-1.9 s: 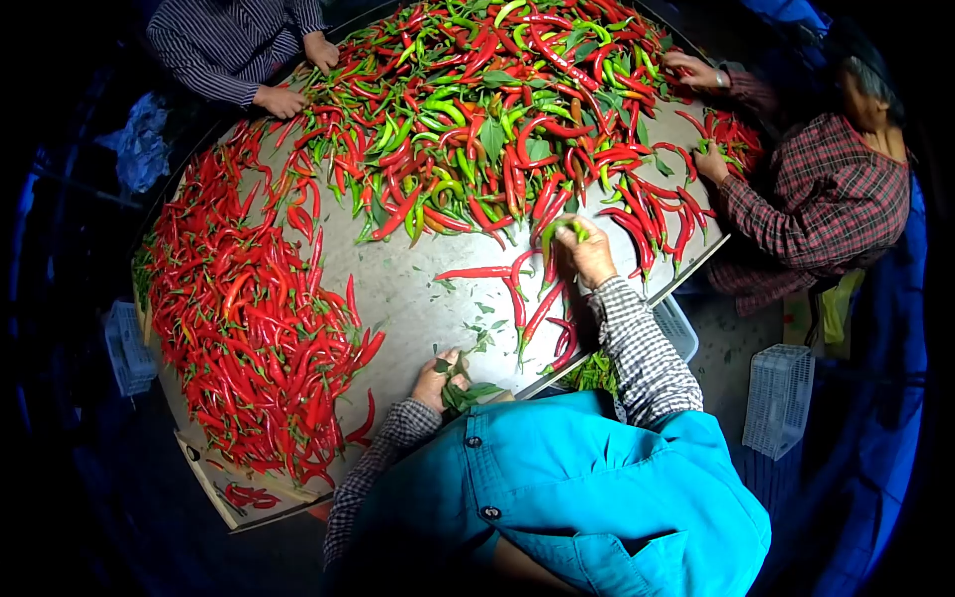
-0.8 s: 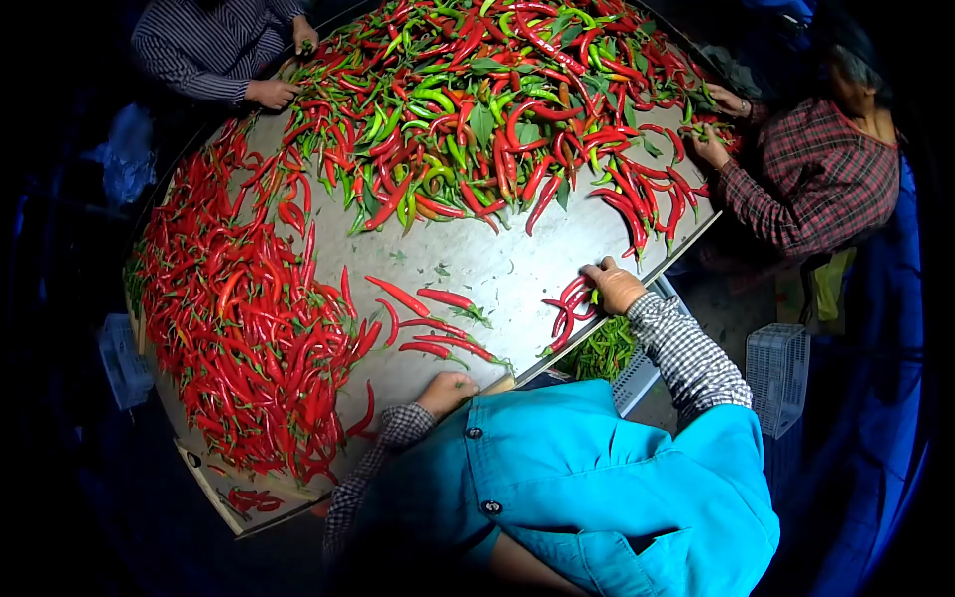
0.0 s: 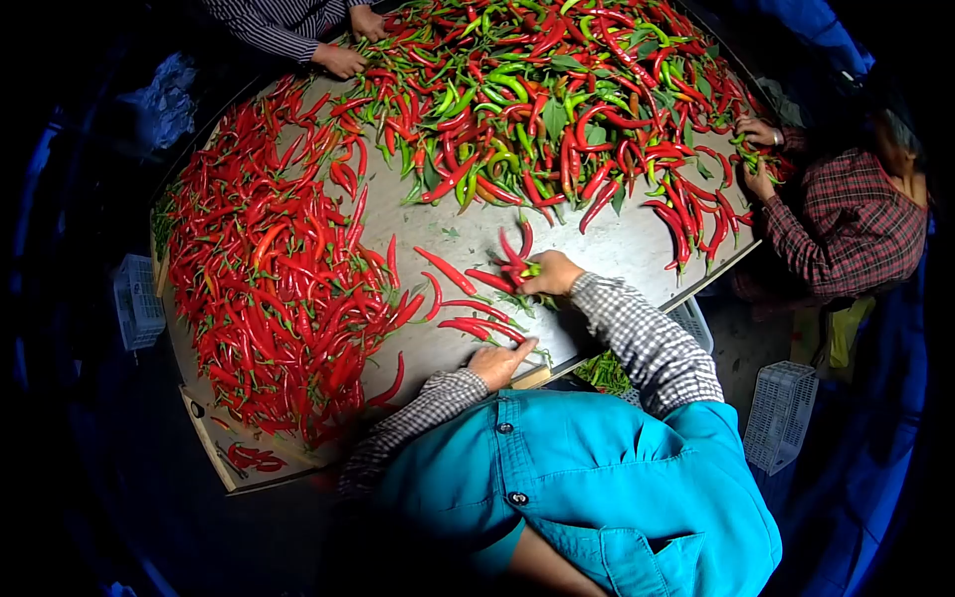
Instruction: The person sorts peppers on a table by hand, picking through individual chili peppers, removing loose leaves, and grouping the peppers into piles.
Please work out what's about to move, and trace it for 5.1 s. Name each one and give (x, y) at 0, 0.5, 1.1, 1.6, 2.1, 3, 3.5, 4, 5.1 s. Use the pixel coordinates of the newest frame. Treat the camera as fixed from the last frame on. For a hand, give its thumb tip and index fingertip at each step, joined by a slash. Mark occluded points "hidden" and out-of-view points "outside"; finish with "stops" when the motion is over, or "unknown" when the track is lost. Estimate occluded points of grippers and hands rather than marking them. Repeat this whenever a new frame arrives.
light green chili pepper: (531, 270) (473, 284) (420, 312) (472, 285) (527, 257) (587, 251) (560, 254) hidden (518, 184)
slender red chili pepper: (492, 327) (398, 333) hidden hidden hidden hidden hidden hidden hidden
bunch of curved red chili peppers: (516, 257) (466, 240) (365, 259) hidden hidden hidden hidden hidden hidden
curled green chili pepper: hidden hidden hidden hidden (494, 259) (495, 255) (495, 255) (486, 270) (518, 191)
curved red chili pepper: hidden hidden hidden hidden (541, 295) (515, 315) stops
short dark red chili pepper: hidden hidden hidden hidden (510, 228) (524, 300) stops
left hand: (511, 364)/(532, 341) (420, 388)/(425, 361) (471, 356)/(470, 347) (419, 344)/(408, 326) (426, 342)/(420, 335) (444, 336)/(436, 335) stops
right hand: (524, 294)/(528, 272) (465, 294)/(465, 270) (423, 318)/(414, 303) (511, 174)/(512, 152) (518, 259)/(512, 243) (577, 255)/(577, 247) (546, 258)/(550, 254) (502, 263)/(500, 248) (512, 194)/(509, 175)

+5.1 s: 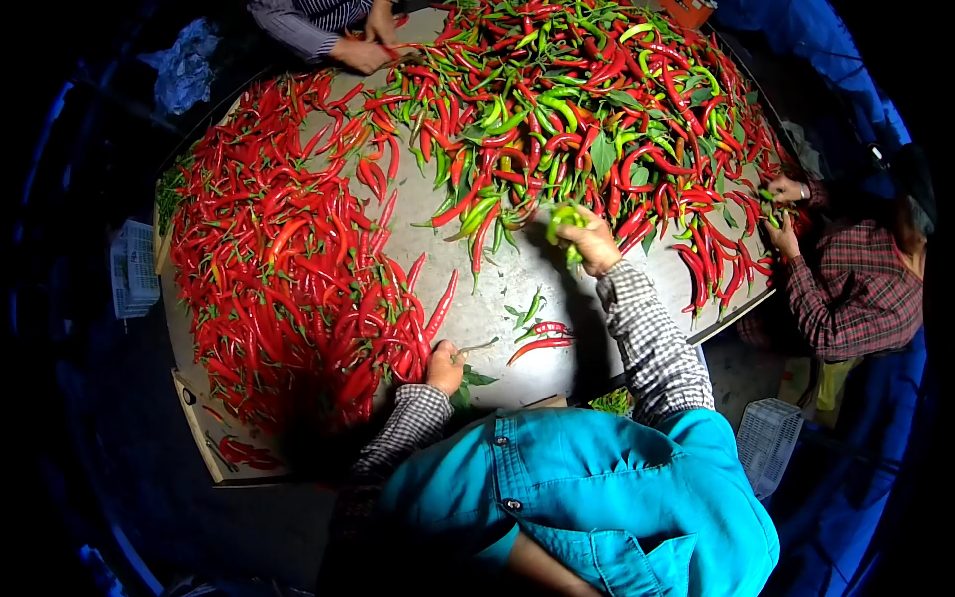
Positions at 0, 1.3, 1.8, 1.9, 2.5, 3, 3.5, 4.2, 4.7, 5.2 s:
light green chili pepper: (564, 219) (679, 387) hidden hidden hidden hidden hidden hidden hidden hidden
curled green chili pepper: (564, 227) (673, 391) hidden hidden hidden hidden hidden hidden hidden hidden
curved red chili pepper: (539, 345) (539, 345) (541, 347) (536, 345) (521, 311) hidden hidden hidden hidden hidden
short dark red chili pepper: (548, 328) (548, 328) (549, 331) (543, 332) (523, 304) hidden hidden hidden hidden hidden
bunch of yellow-green chili peppers: (479, 215) (479, 215) (479, 215) (479, 215) (479, 215) (479, 215) (474, 214) (513, 277) (498, 275) (497, 268)
long thin red chili pepper: (482, 240) (482, 240) (482, 240) (482, 240) (482, 240) (482, 240) (472, 252) (496, 308) (486, 318) (486, 318)
right hand: (557, 229)/(555, 208) (683, 388)/(691, 385) (566, 354)/(571, 327) (557, 352)/(561, 322) (505, 326)/(514, 306) (556, 266)/(559, 244) (476, 223)/(473, 206) (536, 307)/(539, 271) (501, 289)/(524, 253) (500, 285)/(496, 263)

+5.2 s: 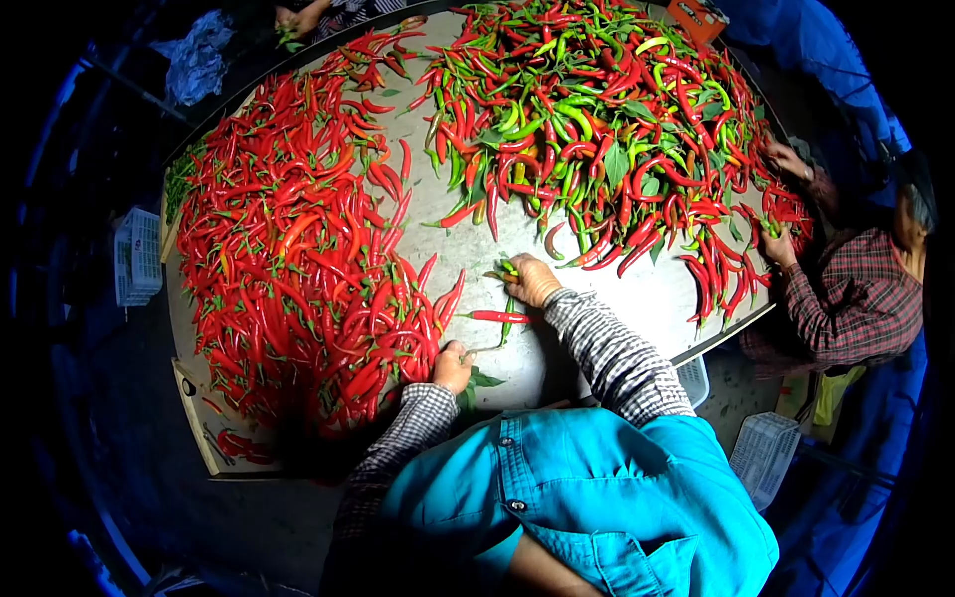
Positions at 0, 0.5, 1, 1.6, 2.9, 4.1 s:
bunch of yellow-green chili peppers: (507, 272) (500, 310) (559, 274) (569, 234) (600, 290) (712, 341)
right hand: (511, 288)/(508, 267) (512, 316)/(503, 306) (572, 285)/(569, 277) (584, 245)/(585, 231) (602, 294)/(600, 274) (698, 347)/(704, 335)

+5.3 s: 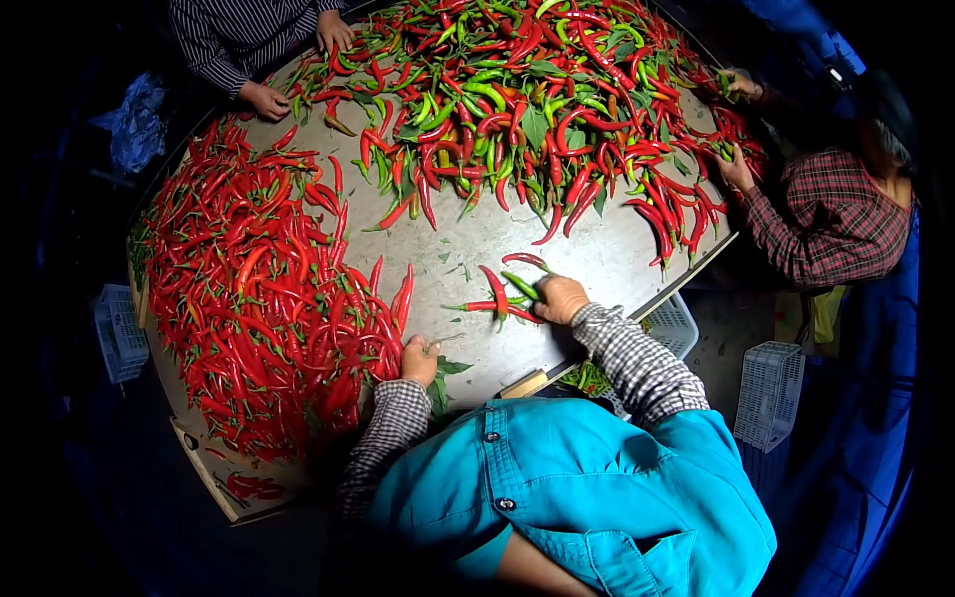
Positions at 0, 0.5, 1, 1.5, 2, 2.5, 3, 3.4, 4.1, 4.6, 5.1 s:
long thin red chili pepper: (498, 307) (498, 307) (498, 307) (498, 307) (498, 307) (478, 310) (387, 327) hidden hidden hidden hidden
bright red chili pepper: (497, 290) (497, 290) (497, 290) (497, 290) (495, 279) (479, 308) (385, 327) hidden hidden hidden hidden
green chili pepper: (522, 285) (501, 289) (680, 300) hidden hidden hidden hidden hidden hidden hidden hidden
small dark red chili pepper: (524, 258) (524, 258) (524, 258) (524, 258) (523, 275) (498, 316) (398, 322) hidden hidden hidden hidden
large red chili pepper: hidden hidden hidden hidden hidden (577, 210) (577, 210) (595, 204) (540, 300) (430, 302) (430, 302)
left hand: (437, 344)/(425, 346) (436, 345)/(426, 347) (437, 345)/(428, 347) (437, 345)/(426, 346) (439, 345)/(427, 347) (438, 344)/(428, 345) (435, 338)/(424, 319) (437, 346)/(427, 346) stops
right hand: (539, 305)/(544, 293) (515, 307)/(517, 299) (667, 317)/(671, 307) (550, 276)/(551, 259) (518, 286)/(529, 278) (502, 323)/(503, 303) (391, 340)/(391, 311) (590, 185)/(599, 188) (529, 293)/(528, 287) (559, 227)/(570, 217) (554, 237)/(565, 227)

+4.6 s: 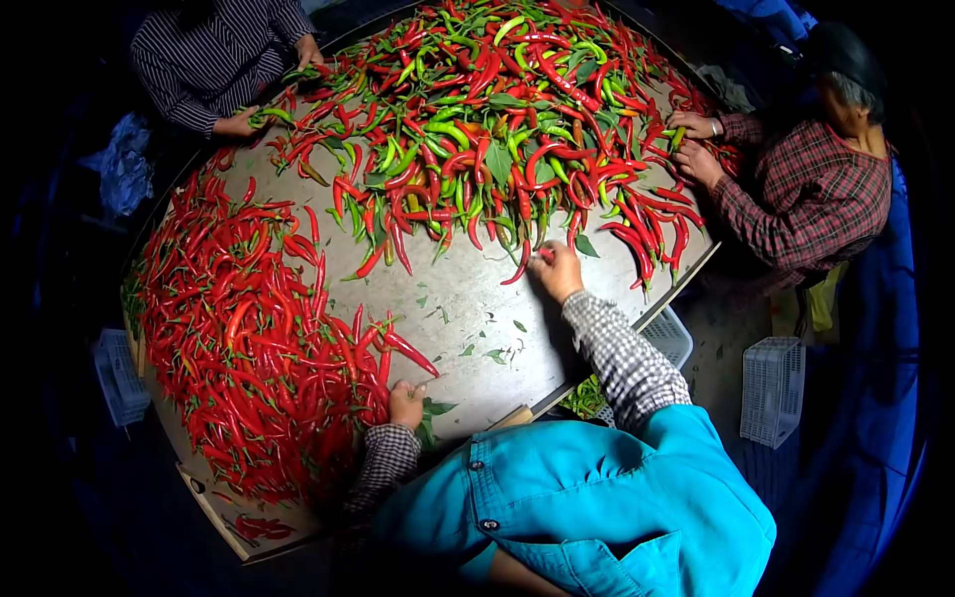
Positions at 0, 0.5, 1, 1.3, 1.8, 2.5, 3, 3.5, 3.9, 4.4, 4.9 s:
bunch of green leaves: (428, 418) (429, 417) (429, 418) (429, 417) (430, 417) (432, 418) (432, 417) (433, 417) (430, 428) (431, 419) (470, 410)
handful of red chili peppers: hidden hidden (540, 172) (532, 178) (548, 254) (509, 289) (498, 290) (472, 296) (322, 349) hidden hidden
green leaf sprig: hidden hidden hidden hidden (520, 270) hidden hidden (497, 283) (497, 283) (505, 289) (477, 379)
left hand: (423, 387)/(413, 392) (423, 387)/(412, 390) (424, 388)/(413, 391) (422, 388)/(412, 391) (423, 387)/(413, 392) (424, 387)/(415, 390) (424, 386)/(413, 388) (423, 386)/(414, 391) (421, 387)/(406, 367) (423, 387)/(416, 392) (457, 367)/(466, 370)
right hand: (532, 262)/(543, 250) (529, 271)/(539, 260) (544, 192)/(556, 179) (531, 211)/(542, 173) (540, 285)/(539, 273) (509, 291)/(509, 293) (511, 289)/(514, 273) (473, 330)/(483, 313) (344, 411)/(327, 336) (502, 300)/(499, 282) (478, 357)/(479, 349)

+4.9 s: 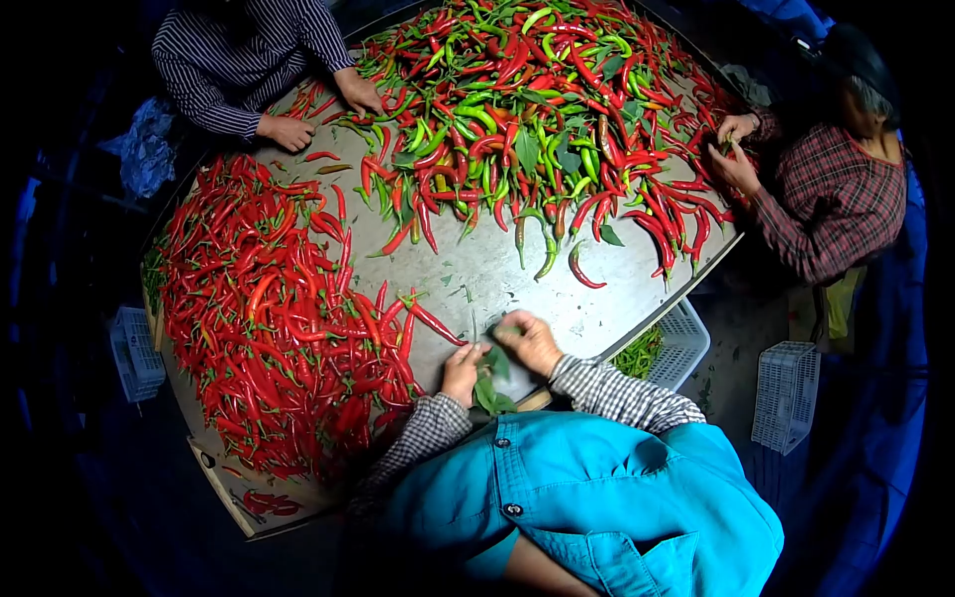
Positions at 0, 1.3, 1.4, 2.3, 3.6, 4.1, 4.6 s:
bunch of green leaves: (489, 388) (459, 390) (460, 388) (460, 390) (463, 405) (471, 426) (442, 427)
left hand: (478, 345)/(488, 348) (456, 362)/(459, 371) (456, 360)/(459, 375) (457, 360)/(458, 376) (461, 372)/(464, 377) (466, 418)/(473, 417) (456, 428)/(457, 426)
right hand: (500, 335)/(501, 327) (542, 287)/(546, 266) (540, 285)/(543, 270) (536, 275)/(536, 262) (691, 328)/(713, 316) (506, 332)/(511, 304) (467, 330)/(451, 299)

